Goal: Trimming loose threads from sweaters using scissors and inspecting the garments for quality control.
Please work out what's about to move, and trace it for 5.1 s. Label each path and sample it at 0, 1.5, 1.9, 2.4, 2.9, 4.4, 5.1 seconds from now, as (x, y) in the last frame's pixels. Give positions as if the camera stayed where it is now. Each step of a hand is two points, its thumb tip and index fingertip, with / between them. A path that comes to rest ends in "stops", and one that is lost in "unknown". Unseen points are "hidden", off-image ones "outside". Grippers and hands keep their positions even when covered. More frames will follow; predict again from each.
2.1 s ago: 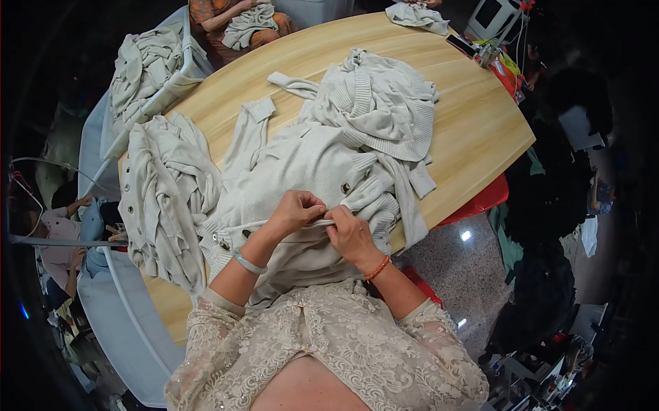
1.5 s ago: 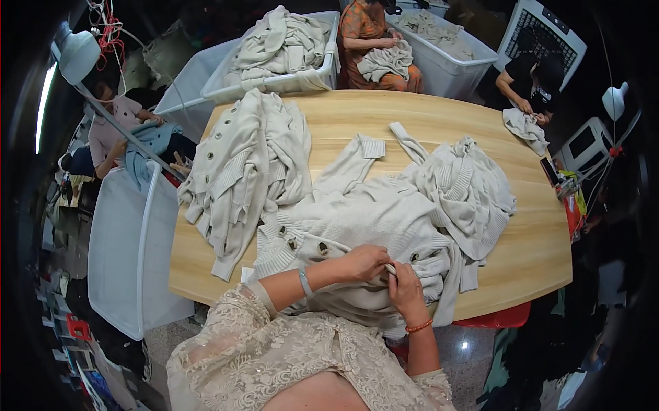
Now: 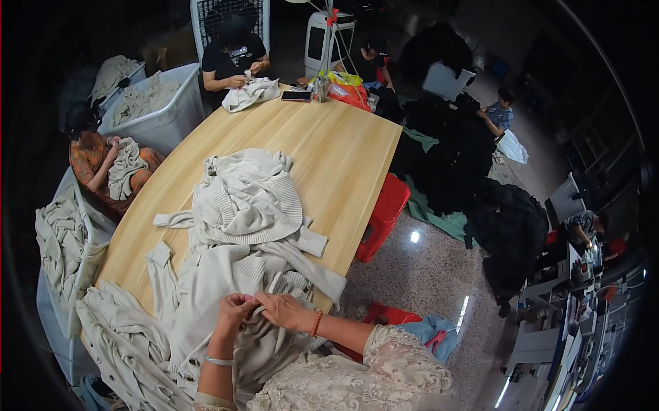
cream buttoned knit cardigan: (229, 313) (234, 316) (234, 317) (233, 327) (232, 326) (336, 262) (178, 311)
left hand: (256, 302)/(253, 303) (271, 286)/(269, 279) (283, 287)/(275, 283) (285, 282)/(284, 284) (276, 299)/(276, 292) (307, 334)/(294, 289) (177, 370)/(179, 345)
right hand: (265, 313)/(259, 302) (290, 300)/(291, 296) (289, 296)/(286, 289) (294, 292)/(283, 278) (295, 293)/(282, 291) (320, 256)/(312, 247) (238, 332)/(231, 325)

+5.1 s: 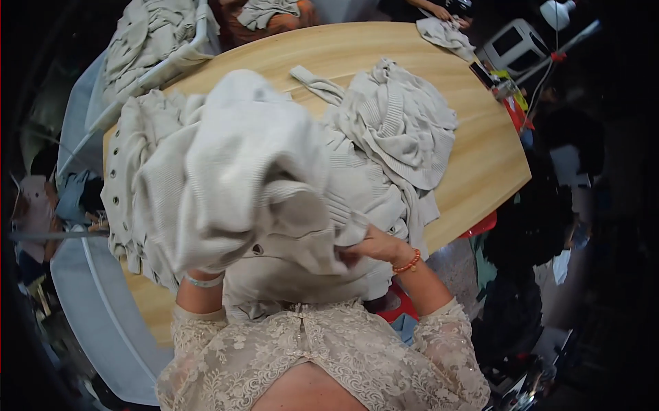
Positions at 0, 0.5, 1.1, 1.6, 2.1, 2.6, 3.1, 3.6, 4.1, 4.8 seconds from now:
cream buttoned knit cardigan: (257, 175) (338, 228) outside (158, 185) stops
cream buttoned knit cardigan: (345, 211) (345, 211) (345, 211) (345, 211) (292, 244) (292, 253) (302, 248) (290, 246) (278, 242) (298, 239)
left hand: (250, 265)/(267, 232) (321, 295)/(330, 262) unknown
right hand: (340, 253)/(328, 236) (387, 246)/(379, 230) (310, 101)/(287, 65) (347, 218)/(341, 209) (335, 267)/(335, 259) (268, 311)/(250, 294) (395, 293)/(407, 280) (329, 263)/(324, 248) (248, 282)/(245, 274) (246, 285)/(238, 266)

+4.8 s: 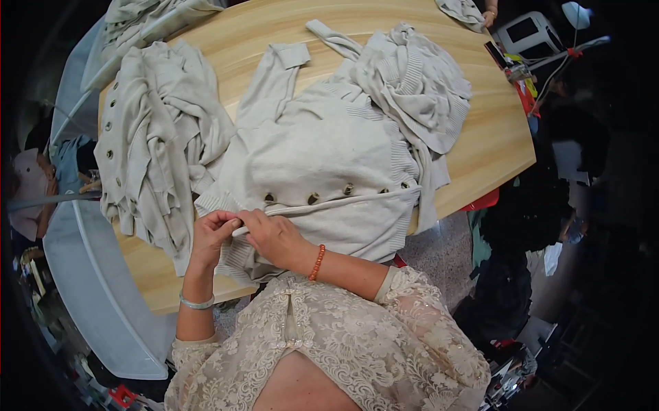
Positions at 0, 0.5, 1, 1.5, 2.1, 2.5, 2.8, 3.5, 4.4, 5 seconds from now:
cream buttoned knit cardigan: (314, 185) (309, 183) (304, 189) (306, 185) (322, 182) (313, 186) (316, 188) (331, 187) (333, 195) (337, 188)
left hand: (236, 221)/(237, 216) (238, 231)/(241, 217) (221, 223)/(222, 214) (276, 204)/(274, 203) (270, 229)/(276, 213) (266, 220)/(272, 214) (261, 211)/(255, 203) (318, 198)/(315, 193) (308, 211)/(312, 202) (309, 212)/(305, 208)
right hand: (251, 238)/(244, 215) (255, 232)/(253, 218) (282, 224)/(282, 217) (284, 223)/(284, 216) (282, 229)/(282, 214) (291, 222)/(284, 216) (326, 222)/(325, 215) (323, 226)/(325, 217) (331, 215)/(329, 200) (326, 222)/(328, 215)

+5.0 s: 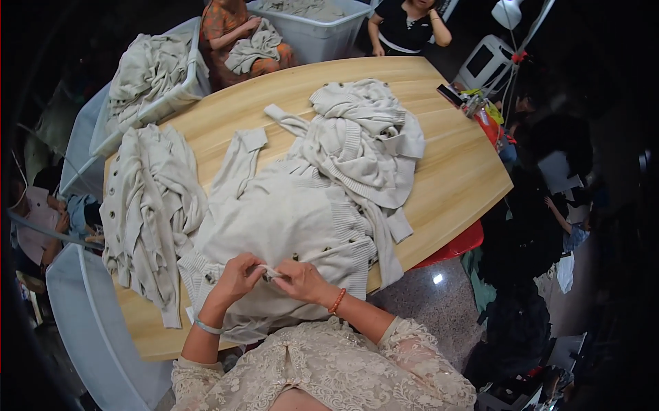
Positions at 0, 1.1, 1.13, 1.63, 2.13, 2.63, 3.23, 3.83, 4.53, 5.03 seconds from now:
cream buttoned knit cardigan: (278, 247) (282, 242) (282, 242) (282, 241) (270, 253) (267, 248) (269, 260) (284, 241) (274, 240) (269, 244)
left hand: (264, 271)/(261, 268) (300, 253)/(297, 255) (299, 253)/(296, 255) (300, 255)/(300, 255) (303, 259)/(306, 252) (302, 256)/(302, 251) (312, 261)/(301, 256) (326, 254)/(324, 246) (329, 249)/(326, 249) (335, 258)/(337, 251)
right hand: (280, 279)/(282, 273) (305, 270)/(305, 260) (305, 269)/(305, 258) (304, 272)/(305, 255) (319, 262)/(312, 255) (312, 259)/(316, 259) (329, 272)/(332, 264) (338, 272)/(340, 267) (331, 262)/(333, 246) (340, 262)/(336, 253)

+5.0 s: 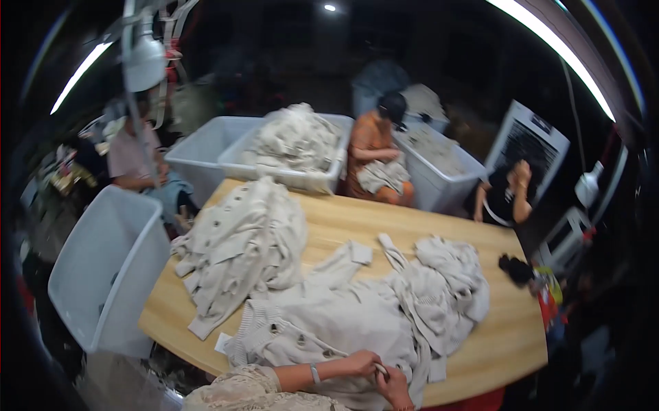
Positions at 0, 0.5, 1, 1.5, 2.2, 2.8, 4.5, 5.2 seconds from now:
cream buttoned knit cardigan: (329, 334) (339, 340) (350, 344) (345, 343) (336, 339) (337, 340) (412, 385) (375, 357)
left hand: (374, 369)/(378, 366) (364, 368)/(367, 367) (379, 367)/(383, 361) (387, 376)/(391, 371) (402, 379)/(398, 379) (387, 381)/(391, 377) (380, 404)/(420, 353) (384, 346)/(392, 350)
right hand: (377, 373)/(378, 366) (372, 378)/(372, 374) (391, 391)/(394, 389) (388, 393)/(392, 389) (397, 386)/(408, 378) (393, 387)/(398, 380) (422, 385)/(439, 380) (417, 338)/(418, 329)

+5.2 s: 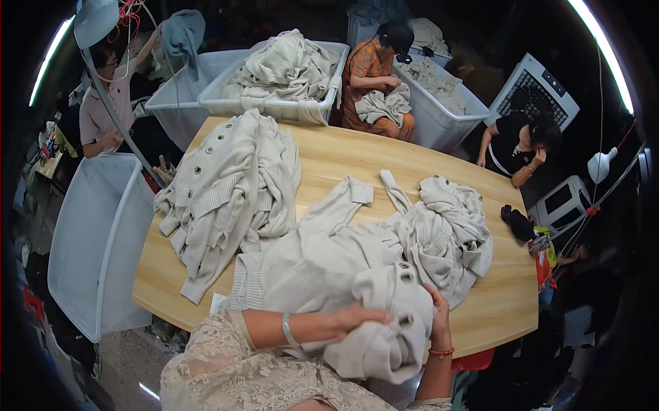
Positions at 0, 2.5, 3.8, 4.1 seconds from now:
cream buttoned knit cardigan: (381, 324) (236, 189) stops
cream buttoned knit cardigan: (314, 269) (314, 269) (343, 289) (328, 293)
left hand: (391, 314)/(399, 316) (285, 314)/(287, 297) (218, 250)/(232, 236) (241, 322)/(248, 306)

